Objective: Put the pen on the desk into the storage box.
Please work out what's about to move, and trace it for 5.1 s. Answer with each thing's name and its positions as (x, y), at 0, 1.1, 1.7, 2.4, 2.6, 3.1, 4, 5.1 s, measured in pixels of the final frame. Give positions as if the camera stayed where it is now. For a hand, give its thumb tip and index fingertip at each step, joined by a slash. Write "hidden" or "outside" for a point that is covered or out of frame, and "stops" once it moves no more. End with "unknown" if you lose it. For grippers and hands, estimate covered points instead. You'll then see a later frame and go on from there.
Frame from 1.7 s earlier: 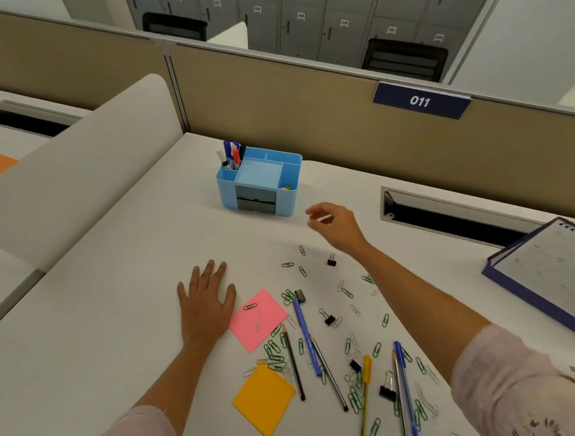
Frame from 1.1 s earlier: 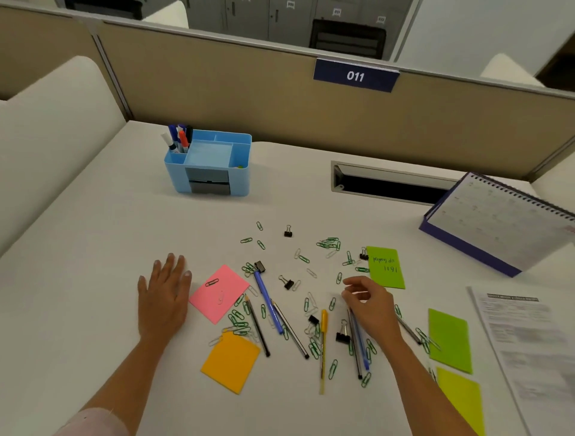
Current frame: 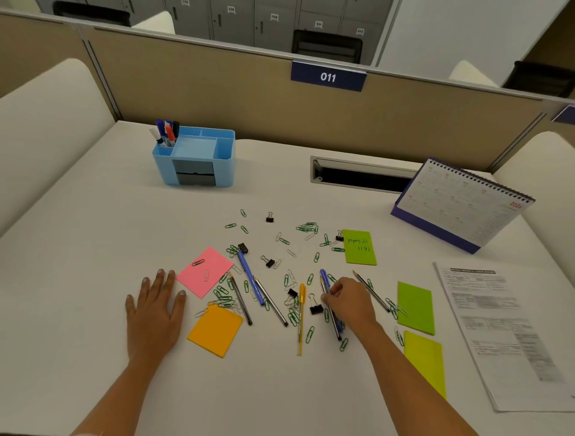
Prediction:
black striped pencil: (332, 312) hidden hidden (250, 270) (244, 269) (229, 269) (213, 208) (178, 123)
black striped pencil: (371, 291) (361, 276) hidden hidden hidden hidden (205, 200) (168, 115)
black striped pencil: (270, 301) (270, 301) (270, 301) (252, 271) hidden hidden (212, 207) (179, 122)
black pencil: (241, 299) (241, 299) (241, 299) (241, 299) (241, 299) (242, 303) (210, 211) (182, 126)
left hand: (180, 294)/(169, 272) (181, 295)/(169, 273) (180, 295)/(169, 273) (178, 293)/(169, 272) (178, 292)/(169, 272) (179, 292)/(170, 271) (178, 274)/(168, 257) (169, 249)/(164, 234)
right hand: (323, 294)/(332, 294) (369, 279)/(368, 283) (264, 291)/(269, 294) (253, 278)/(253, 276) (241, 282)/(246, 266) (235, 273)/(237, 277) (204, 201)/(196, 204) (172, 113)/(168, 115)

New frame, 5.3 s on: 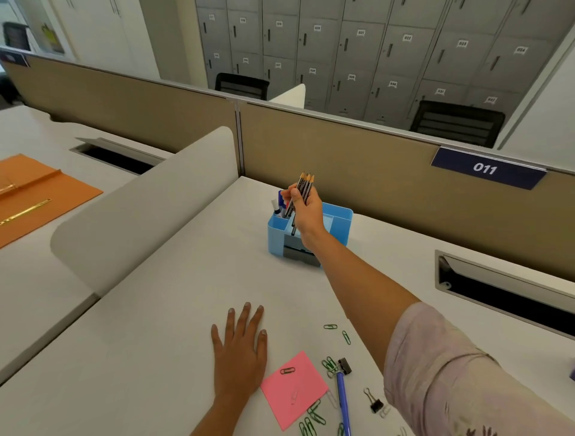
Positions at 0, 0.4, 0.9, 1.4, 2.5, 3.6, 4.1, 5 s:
black pencil: (302, 205) (290, 199) hidden hidden hidden hidden hidden hidden
blue pen: (343, 405) (343, 405) (343, 405) (343, 405) outside outside outside outside
left hand: (260, 332)/(259, 306) (261, 330)/(259, 308) (262, 332)/(258, 307) (262, 332)/(258, 307) (261, 349)/(255, 323) (262, 376)/(248, 342) stops
right hand: (296, 188)/(291, 187) (285, 190)/(283, 188) (277, 211)/(279, 203) (287, 216)/(288, 205) (353, 389)/(369, 405) outside outside outside

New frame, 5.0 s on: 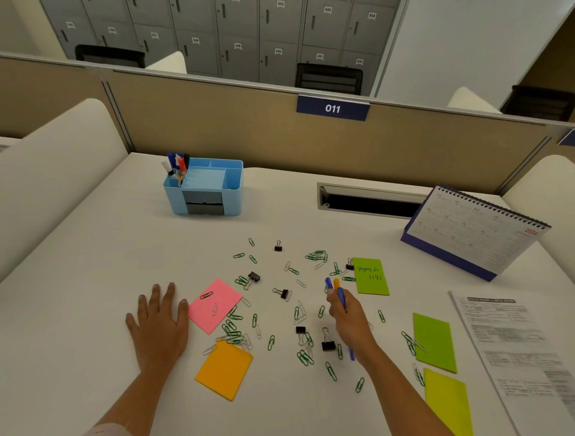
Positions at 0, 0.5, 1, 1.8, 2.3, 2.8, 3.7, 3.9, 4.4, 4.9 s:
blue pen: (342, 298) (329, 293) (319, 278) (286, 211) (235, 148) (219, 135) (207, 159) stops
blue capped pen: (338, 310) (323, 279) (318, 262) (281, 201) (230, 140) (217, 130) hidden hidden hidden hidden
yellow pen: (337, 286) (332, 271) (325, 255) (285, 193) (235, 133) (223, 125) (214, 152) (213, 157) stops
left hand: (182, 304)/(168, 287) (179, 302)/(168, 287) (180, 303)/(169, 286) (178, 282)/(171, 266) (175, 260)/(167, 246) (174, 248)/(165, 238) (177, 246)/(165, 236) (177, 246)/(165, 236) (175, 253)/(168, 243) (180, 290)/(174, 272)
right hand: (330, 290)/(327, 304) (323, 270)/(318, 265) (316, 256)/(314, 254) (282, 184)/(274, 188) (231, 126)/(228, 130) (220, 121)/(218, 120) (206, 147)/(211, 138) (214, 143)/(218, 133) (236, 163)/(231, 159) (258, 251)/(252, 248)

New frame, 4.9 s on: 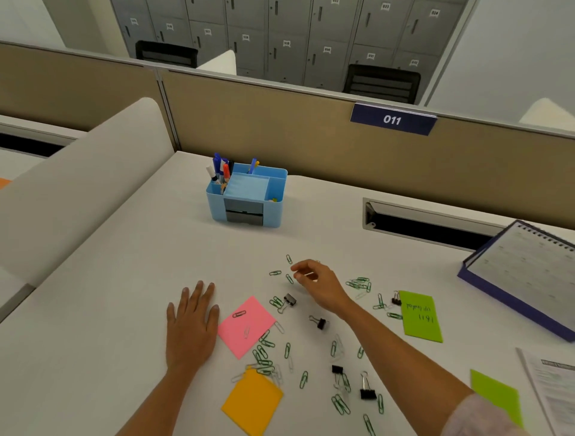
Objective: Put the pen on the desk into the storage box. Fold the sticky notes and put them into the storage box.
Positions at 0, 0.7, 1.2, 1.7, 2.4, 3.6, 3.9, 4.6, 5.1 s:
pink sticky note pad: (246, 327) (246, 327) (246, 327) (246, 327) (249, 325) (255, 324) (263, 312) (327, 352) (324, 356)
plain green sticky note pad: (497, 395) (497, 395) (497, 395) (497, 395) (488, 404) (414, 369) (397, 356) (353, 352) (365, 367)
left hand: (213, 307)/(208, 285) (218, 343)/(209, 314) (219, 345)/(211, 317) (221, 344)/(212, 317) (244, 338)/(229, 314) (236, 318)/(234, 317) (241, 315)/(239, 311) (303, 338)/(305, 341) (315, 328)/(317, 323)
right hand: (298, 274)/(291, 270) (363, 391)/(359, 361) (375, 423)/(386, 380) (428, 395)/(442, 369) (467, 399)/(516, 391) (432, 374)/(438, 370) (414, 359)/(421, 356) (362, 349)/(363, 345) (380, 344)/(379, 337)

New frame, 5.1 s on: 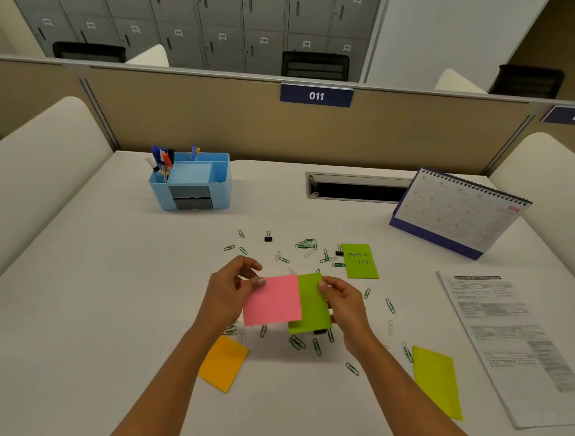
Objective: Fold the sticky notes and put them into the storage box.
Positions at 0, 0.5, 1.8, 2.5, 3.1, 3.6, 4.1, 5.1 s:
pink sticky note pad: (272, 299) (288, 324) (363, 262) (358, 259) (362, 258) (357, 271) (314, 322) (313, 337)
orange sticky note pad: (225, 363) (225, 363) (225, 363) (225, 363) (225, 355) (226, 361) (227, 364) (298, 337)
plain green sticky note pad: (311, 304) (308, 339) (346, 259) (345, 262) (345, 262) (335, 268) (289, 321) (286, 304)
green sticky note pad with handwriting: (359, 261) (359, 261) (359, 261) (343, 260) (340, 261) (327, 270) (284, 331) hidden
left hand: (261, 277)/(261, 270) (303, 295)/(316, 273) (245, 294)/(242, 282) (210, 312)/(202, 296) (237, 355)/(208, 328) (235, 354)/(214, 332) (236, 348)/(215, 332) (277, 307)/(277, 306)
right hand: (319, 281)/(318, 277) (298, 294)/(289, 297) (377, 256)/(377, 248) (342, 260)/(373, 249) (350, 257)/(374, 248) (353, 263)/(365, 258) (310, 311)/(319, 300) (319, 316)/(311, 311)

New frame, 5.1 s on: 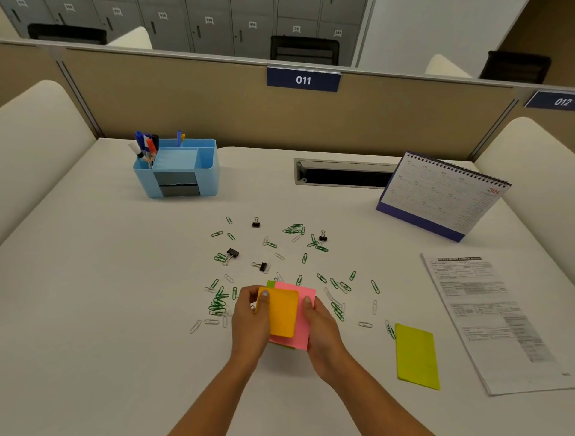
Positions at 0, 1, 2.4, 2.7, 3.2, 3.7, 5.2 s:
pink sticky note pad: (299, 316) (294, 319) (285, 310) (288, 314) (281, 317) (257, 293) (191, 245)
orange sticky note pad: (279, 312) (290, 314) (276, 307) (278, 308) (272, 310) (248, 289) (188, 251)
plain green sticky note pad: (271, 284) (272, 289) (265, 276) (285, 277) (273, 279) (232, 266) hidden
yellow-green sticky note pad: (417, 356) (416, 353) (337, 310) (316, 324) (294, 290) (251, 250) (169, 221)
left hand: (263, 288)/(264, 287) (284, 294)/(272, 288) (276, 285)/(269, 276) (286, 288)/(278, 273) (278, 290)/(274, 281) (248, 271)/(243, 268) (189, 255)/(187, 245)
right hand: (305, 296)/(297, 293) (388, 344)/(428, 325) (331, 283)/(321, 280) (301, 297)/(294, 275) (274, 253)/(269, 254) (277, 259)/(266, 265) (205, 245)/(196, 236)

